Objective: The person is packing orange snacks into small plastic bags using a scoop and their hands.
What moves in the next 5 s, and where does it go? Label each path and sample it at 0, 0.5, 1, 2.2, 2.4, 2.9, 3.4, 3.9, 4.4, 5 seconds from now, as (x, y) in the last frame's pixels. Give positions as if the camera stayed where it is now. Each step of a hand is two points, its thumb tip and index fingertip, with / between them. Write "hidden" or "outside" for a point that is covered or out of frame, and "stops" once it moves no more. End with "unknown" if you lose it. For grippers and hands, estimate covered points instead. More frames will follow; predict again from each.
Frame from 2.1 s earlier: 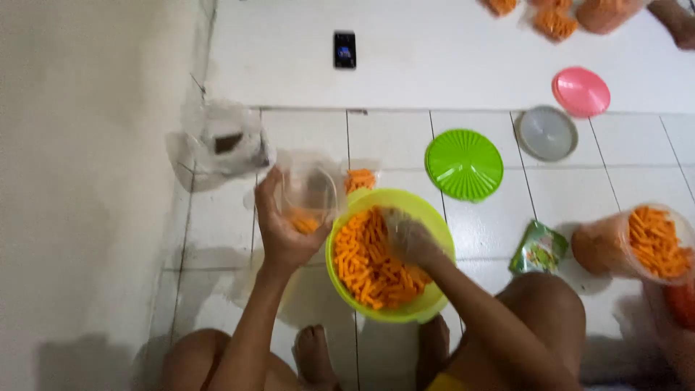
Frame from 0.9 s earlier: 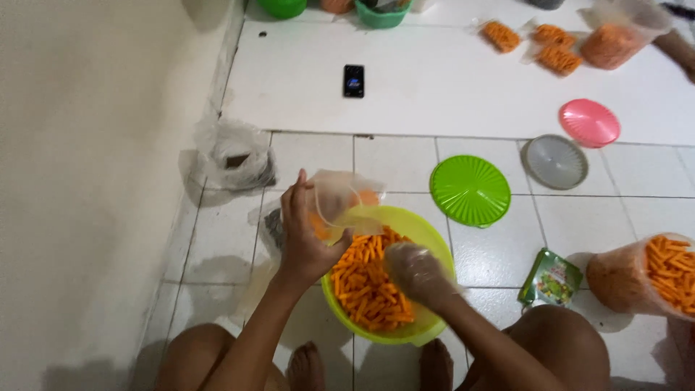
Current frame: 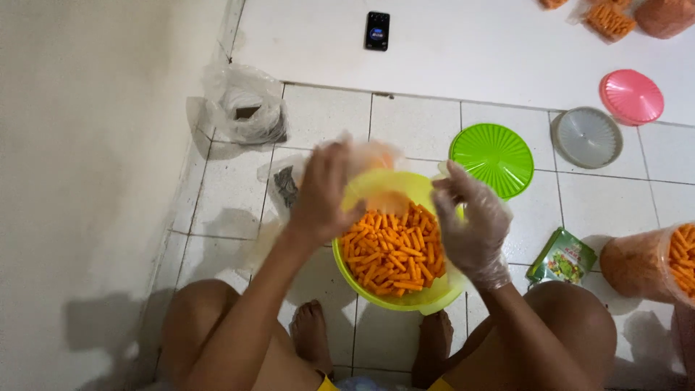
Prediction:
clear plastic snack bag: (367, 179) (320, 143) (363, 170) (373, 195) (370, 183) (272, 138) (363, 174) (371, 181) (369, 181) (295, 146)
left hand: (366, 198)/(348, 137) (348, 166)/(277, 110) (365, 191)/(338, 132) (378, 214)/(378, 157) (373, 205)/(366, 147) (295, 136)/(227, 111) (358, 197)/(340, 136) (366, 203)/(357, 143) (366, 203)/(363, 146) (324, 153)/(251, 113)
right hand: (431, 191)/(444, 165) (397, 265)/(396, 251) (389, 250)/(390, 265) (420, 201)/(427, 172) (449, 187)/(446, 168) (401, 268)/(401, 261) (390, 260)/(397, 261) (399, 241)/(403, 237) (445, 179)/(449, 176) (405, 222)/(404, 206)

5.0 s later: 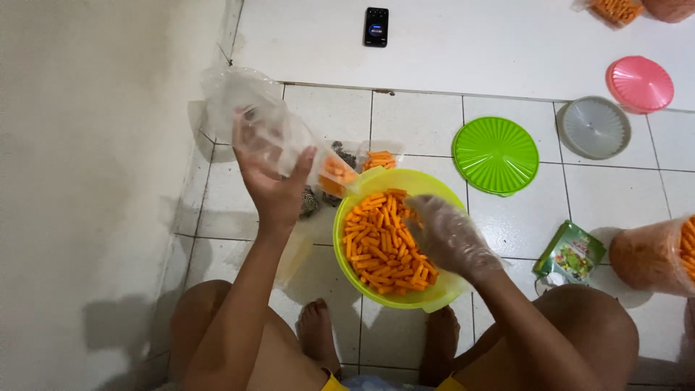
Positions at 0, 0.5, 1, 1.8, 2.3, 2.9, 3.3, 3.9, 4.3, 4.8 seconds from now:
clear plastic snack bag: (291, 147) (350, 173) (374, 184) (372, 183) (377, 193) (370, 184) (292, 149) (366, 181) (368, 180) (376, 193)
left hand: (320, 153)/(246, 116) (367, 192)/(317, 136) (371, 207)/(355, 144) (369, 206)/(360, 147) (371, 215)/(371, 155) (369, 209)/(360, 154) (330, 165)/(260, 125) (365, 205)/(346, 145) (367, 200)/(353, 142) (375, 213)/(377, 157)
right hand: (406, 219)/(405, 204) (406, 266)/(413, 260) (398, 256)/(408, 262) (413, 207)/(418, 206) (423, 202)/(425, 195) (426, 182)/(430, 176) (403, 270)/(406, 264) (400, 253)/(407, 257) (432, 195)/(430, 193) (412, 210)/(420, 188)

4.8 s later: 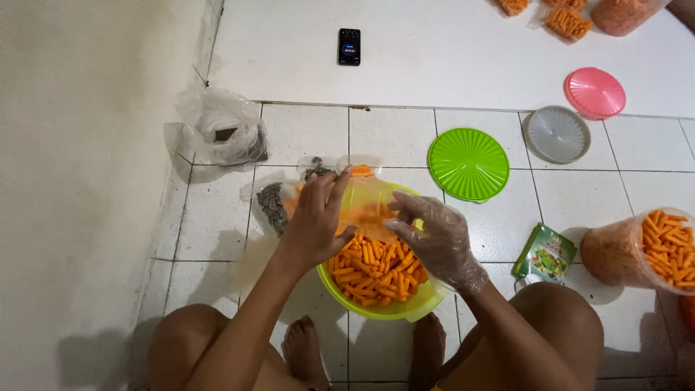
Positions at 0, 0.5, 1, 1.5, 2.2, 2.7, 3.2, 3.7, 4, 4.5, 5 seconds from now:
left hand: (353, 226)/(351, 171) (345, 216)/(334, 161) (342, 218)/(332, 163) (345, 217)/(336, 164) (350, 226)/(345, 170) (346, 222)/(340, 168) (345, 221)/(338, 168) (343, 218)/(339, 165) (350, 224)/(348, 172) stops
right hand: (388, 222)/(394, 199) (388, 266)/(387, 268) (391, 257)/(395, 251) (386, 222)/(390, 215) (407, 195)/(407, 183) (386, 270)/(387, 270) (395, 261)/(397, 254) (400, 204)/(395, 197) (411, 187)/(422, 179) (386, 221)/(392, 216) (387, 268)/(395, 274)

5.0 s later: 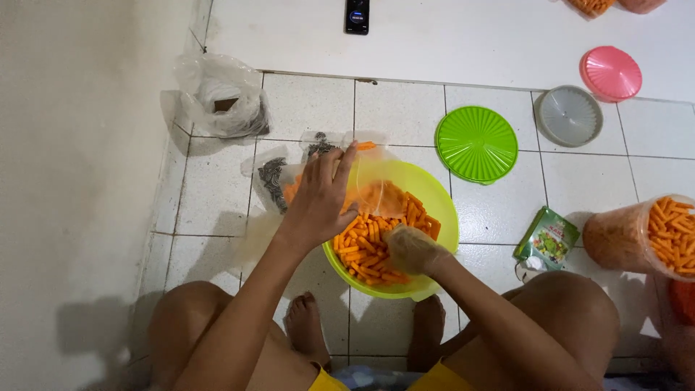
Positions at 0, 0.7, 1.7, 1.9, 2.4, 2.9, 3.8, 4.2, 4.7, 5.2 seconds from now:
clear plastic snack bag: (356, 185) (356, 186) (276, 138) (269, 134) (346, 165) (352, 170) (352, 181) (271, 134) (346, 166) (353, 172)
left hand: (355, 202)/(356, 146) (353, 203)/(354, 144) (309, 147)/(261, 113) (292, 143)/(234, 115) (343, 188)/(325, 127) (347, 191)/(338, 132) (350, 197)/(349, 141) (286, 135)/(219, 118) (348, 191)/(311, 126) (353, 196)/(335, 135)
right hand: (392, 247)/(400, 254) (400, 218)/(407, 217) (399, 207)/(402, 194) (402, 246)/(405, 245) (391, 246)/(398, 259) (390, 235)/(398, 244) (410, 183)/(425, 157) (403, 235)/(400, 218) (399, 233)/(406, 237) (401, 227)/(406, 228)

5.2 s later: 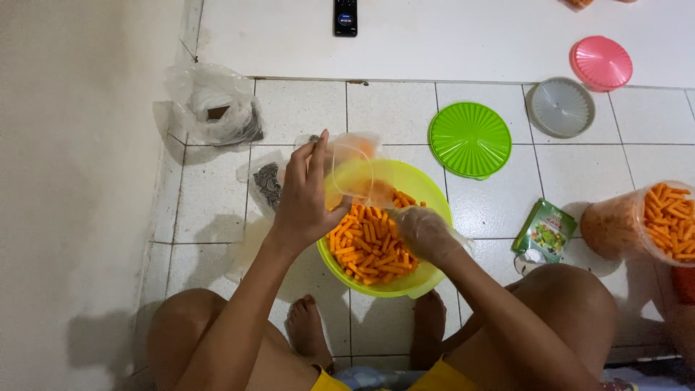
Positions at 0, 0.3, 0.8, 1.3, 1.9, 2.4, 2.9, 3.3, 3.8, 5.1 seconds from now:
left hand: (349, 195)/(327, 136) (347, 195)/(333, 137) (342, 205)/(341, 148) stops
right hand: (400, 224)/(404, 226) (385, 223)/(397, 228) (406, 178)/(407, 172) (393, 222)/(393, 214) (399, 224)/(408, 236) (397, 229)/(391, 219) (402, 223)/(403, 225) (405, 225)/(398, 221) (385, 225)/(392, 215) (368, 223)/(387, 234)

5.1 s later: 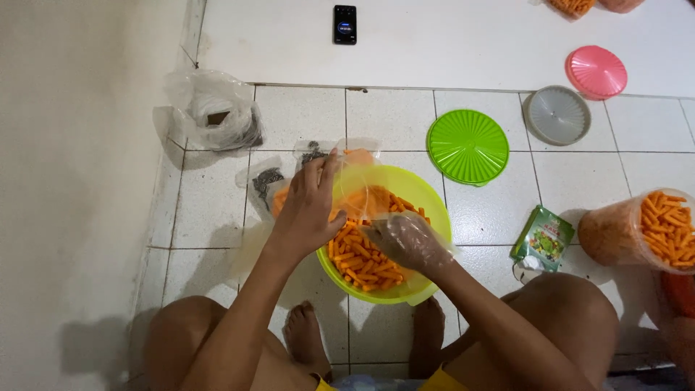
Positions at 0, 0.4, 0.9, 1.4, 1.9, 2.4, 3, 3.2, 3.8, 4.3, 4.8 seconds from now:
clear plastic snack bag: (345, 190) (344, 184) (344, 167) (337, 165) (335, 135) (345, 173) (336, 211) (347, 212) (199, 168) (244, 171) (209, 144)
left hand: (341, 211)/(336, 155) (339, 205)/(328, 145) (344, 182)/(321, 121) (339, 162)/(314, 112) (353, 162)/(305, 104) (341, 193)/(325, 133) (335, 228)/(328, 173) (345, 230)/(340, 171) (230, 168)/(150, 137) (274, 174)/(193, 139) (247, 150)/(163, 131)
right hand: (366, 230)/(385, 241) (375, 226)/(391, 220) (365, 206)/(372, 203) (371, 216)/(366, 208) (362, 215)/(370, 211) (370, 210)/(379, 205) (396, 203)/(403, 196) (386, 216)/(392, 202) (408, 228)/(406, 217) (379, 262)/(398, 249) (391, 241)/(399, 244)

